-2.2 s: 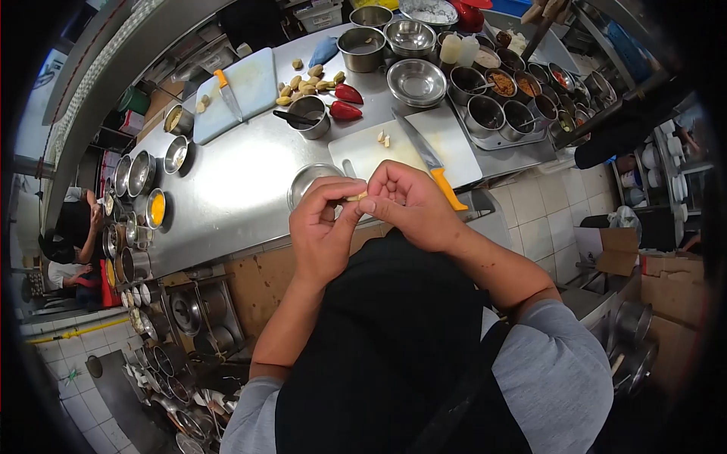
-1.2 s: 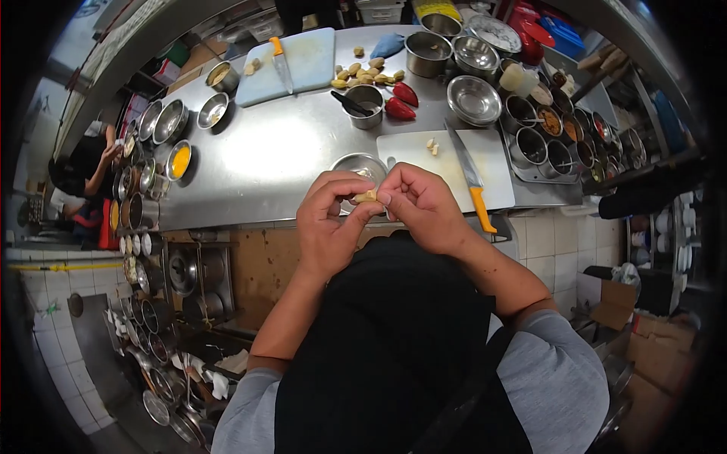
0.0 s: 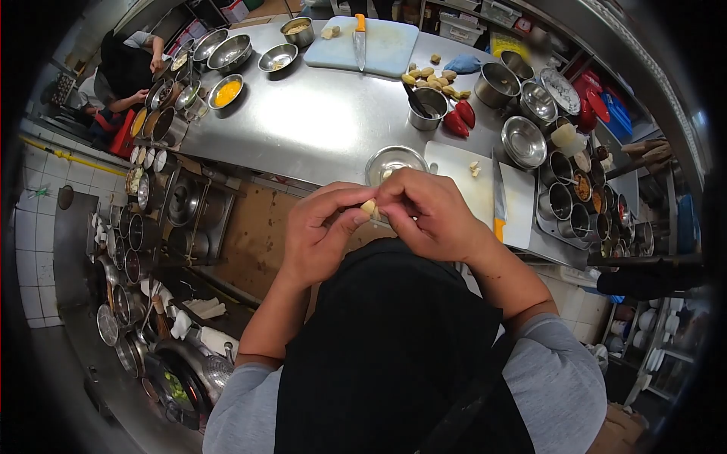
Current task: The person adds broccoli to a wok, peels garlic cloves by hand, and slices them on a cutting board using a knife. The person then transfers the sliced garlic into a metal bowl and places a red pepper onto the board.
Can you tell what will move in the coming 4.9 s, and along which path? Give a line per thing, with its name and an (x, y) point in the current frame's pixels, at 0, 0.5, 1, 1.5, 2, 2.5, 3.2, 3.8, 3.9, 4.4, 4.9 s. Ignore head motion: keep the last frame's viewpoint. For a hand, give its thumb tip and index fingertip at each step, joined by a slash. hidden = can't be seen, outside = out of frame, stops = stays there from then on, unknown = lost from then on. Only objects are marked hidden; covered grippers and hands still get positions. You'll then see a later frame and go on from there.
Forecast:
garlic clove: (368, 207) (381, 207) (387, 196) (376, 177) (388, 175) (399, 177) (383, 183) (352, 231) (359, 229) (371, 202) hidden
left hand: (364, 211)/(374, 192) (374, 212)/(386, 194) (371, 193)/(380, 185) (364, 179)/(375, 175) (374, 176)/(383, 173) (385, 179)/(386, 178) (377, 184)/(380, 172) (347, 231)/(347, 226) (354, 229)/(355, 224) (368, 205)/(368, 202) (390, 181)/(391, 174)
right hand: (388, 209)/(385, 198) (402, 213)/(399, 202) (404, 197)/(408, 189) (405, 235)/(407, 228) (426, 200)/(429, 189) (426, 183)/(430, 182) (437, 205)/(442, 213) (503, 82)/(504, 83) (503, 76)/(503, 77) (533, 61)/(533, 59) (474, 168)/(475, 157)

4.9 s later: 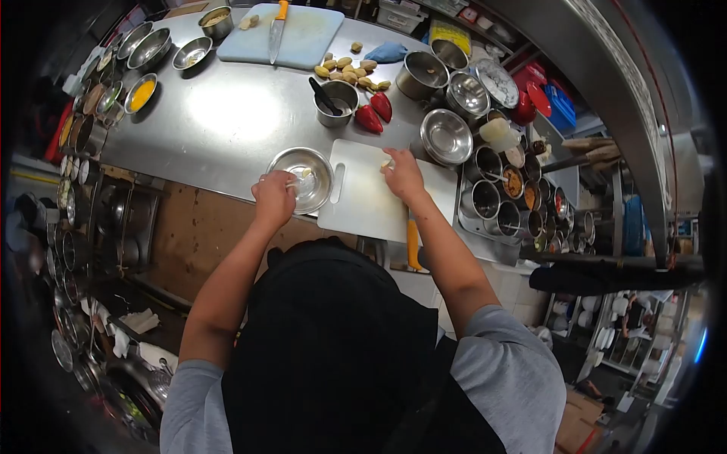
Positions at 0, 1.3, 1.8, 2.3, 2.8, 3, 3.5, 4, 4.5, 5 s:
garlic clove: hidden (248, 216) (248, 227) (258, 229) (223, 211) (223, 220) (225, 237) (230, 242) (234, 252) (220, 245)
left hand: (290, 188)/(290, 180) (245, 217)/(251, 203) (238, 226)/(248, 216) (247, 225)/(257, 217) (213, 213)/(229, 198) (210, 222)/(219, 203) (217, 242)/(219, 221) (226, 252)/(225, 231) (242, 262)/(227, 243) (214, 252)/(211, 232)
right hand: (386, 167)/(388, 155) (259, 219)/(256, 212) (253, 228)/(253, 224) (266, 234)/(264, 227) (260, 262)/(256, 259) (255, 228)/(251, 219) (235, 233)/(231, 226) (236, 236)/(236, 235) (237, 248)/(240, 245) (255, 239)/(255, 240)

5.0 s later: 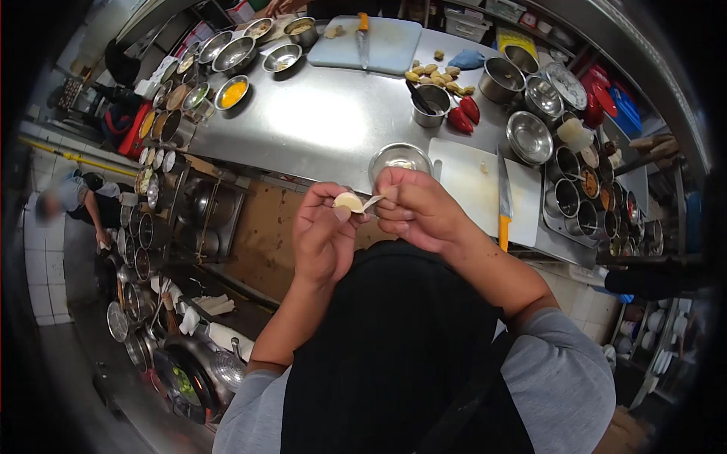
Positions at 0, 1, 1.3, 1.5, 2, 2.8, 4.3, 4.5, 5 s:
garlic clove: (349, 203) (372, 198) (368, 196) (364, 194) (375, 182) (397, 173) (427, 179) (437, 184) (441, 184)
left hand: (343, 208)/(342, 189) (358, 200)/(359, 197) (352, 190)/(358, 194) (353, 187)/(356, 190) (357, 182)/(360, 178) (377, 178)/(378, 175) (417, 189)/(416, 185) (425, 188)/(423, 182) (437, 188)/(441, 170)
right hand: (386, 197)/(386, 198) (380, 207)/(380, 191) (377, 203)/(377, 189) (373, 200)/(371, 185) (376, 180)/(376, 182) (398, 174)/(393, 175) (433, 191)/(436, 173) (437, 194)/(443, 175) (435, 199)/(443, 183)

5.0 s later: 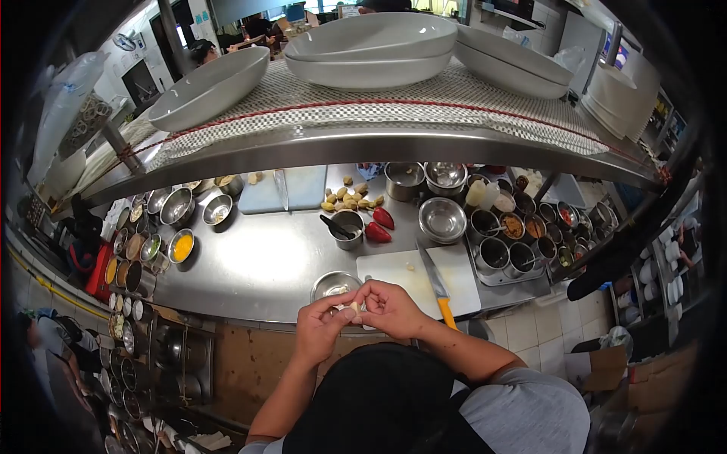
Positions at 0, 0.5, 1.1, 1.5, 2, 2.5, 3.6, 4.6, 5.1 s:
garlic clove: (356, 306) (327, 308) (275, 310) (315, 281) (341, 286) (373, 275) hidden (370, 301) (370, 295)
left hand: (352, 312)/(353, 296) (315, 313)/(315, 311) (272, 331)/(270, 329) (280, 309)/(281, 309) (334, 291)/(332, 286) (343, 287)/(345, 284) (372, 312)/(371, 302) (367, 309)/(365, 299) (364, 302)/(364, 295)
right hand: (354, 320)/(357, 305) (324, 318)/(329, 307) (276, 298)/(284, 307) (321, 266)/(320, 283) (351, 275)/(344, 285) (381, 264)/(379, 280) (373, 290)/(376, 309) (370, 285)/(363, 303) (373, 281)/(378, 307)

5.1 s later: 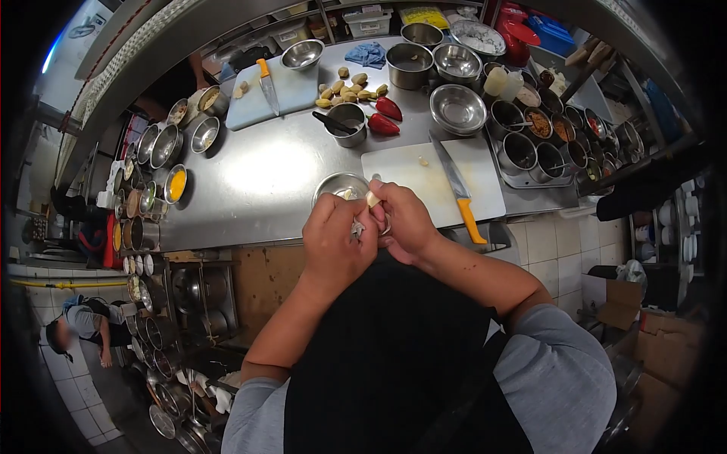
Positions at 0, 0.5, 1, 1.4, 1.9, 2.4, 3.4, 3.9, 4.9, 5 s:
garlic clove: (371, 200) (372, 210) (387, 201) (379, 198) (360, 198) (338, 210) (350, 188) hidden hidden hidden
left hand: (364, 210)/(363, 201) (351, 201)/(348, 197) (334, 199)/(337, 198) (333, 199)/(337, 204) (324, 209)/(325, 210) (326, 216)/(322, 212) (315, 218)/(313, 220) (301, 246)/(298, 248) (421, 179)/(414, 151) (418, 179)/(415, 154)
right hand: (375, 182)/(384, 216) (371, 193)/(387, 216) (393, 188)/(397, 212) (387, 189)/(384, 211) (367, 193)/(360, 208) (345, 205)/(338, 218) (362, 183)/(347, 196) (359, 204)/(366, 206) (408, 160)/(396, 164) (408, 157)/(396, 160)

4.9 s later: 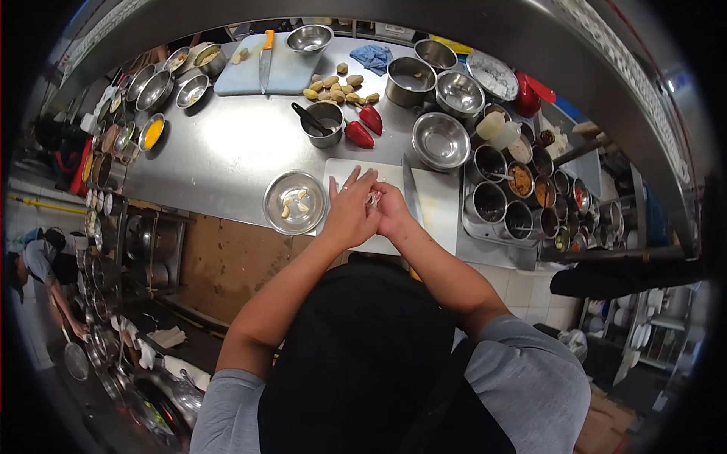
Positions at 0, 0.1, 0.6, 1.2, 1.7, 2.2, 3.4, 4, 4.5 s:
garlic clove: (387, 182) (387, 182) (387, 182) (387, 182) (331, 215) (291, 258) (246, 232) (241, 244) (244, 258)
left hand: (372, 206)/(374, 176) (370, 204)/(375, 178) (320, 233)/(311, 207) (289, 254)/(283, 240) (314, 230)/(315, 218) (271, 264)/(273, 257) (232, 250)/(232, 229) (222, 260)/(217, 242) (221, 268)/(217, 257)
right hand: (370, 180)/(356, 180) (371, 177)/(357, 176) (427, 55)/(427, 60) (386, 152)/(384, 140) (330, 220)/(330, 213) (286, 259)/(283, 257) (247, 262)/(247, 261) (240, 256)/(238, 256) (239, 267)/(237, 267)

